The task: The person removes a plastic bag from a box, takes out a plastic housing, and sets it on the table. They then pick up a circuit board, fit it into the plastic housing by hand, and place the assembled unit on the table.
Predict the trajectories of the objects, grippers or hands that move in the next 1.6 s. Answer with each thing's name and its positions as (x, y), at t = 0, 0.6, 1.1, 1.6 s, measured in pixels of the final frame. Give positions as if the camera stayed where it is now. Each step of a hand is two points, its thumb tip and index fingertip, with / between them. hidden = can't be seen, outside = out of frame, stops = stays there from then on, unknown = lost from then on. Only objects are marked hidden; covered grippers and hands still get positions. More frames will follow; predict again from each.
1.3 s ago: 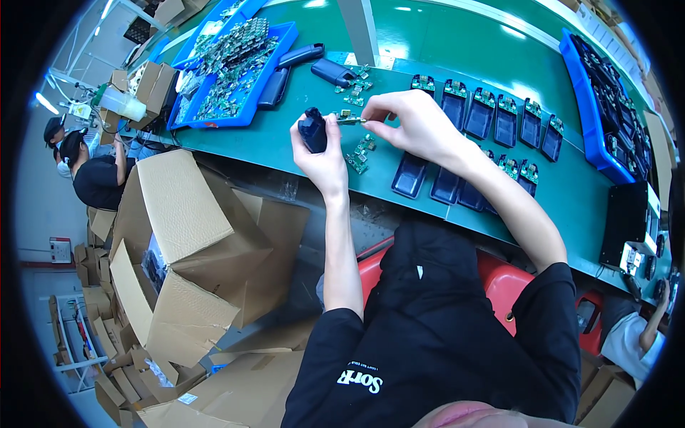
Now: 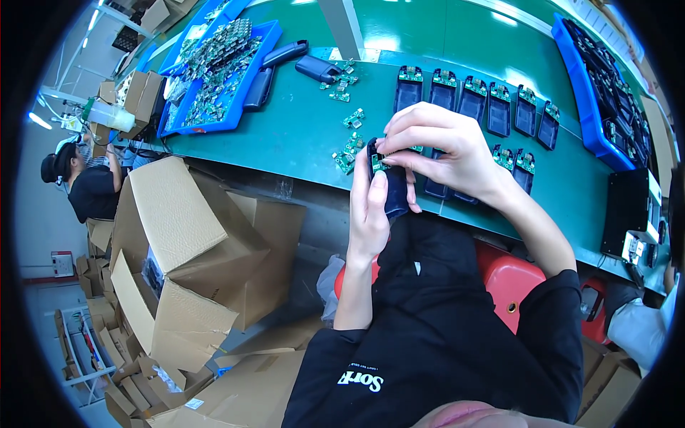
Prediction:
right hand: (395, 159)/(388, 148) (397, 166)/(391, 155) (396, 163)/(383, 141) (407, 169)/(382, 139)

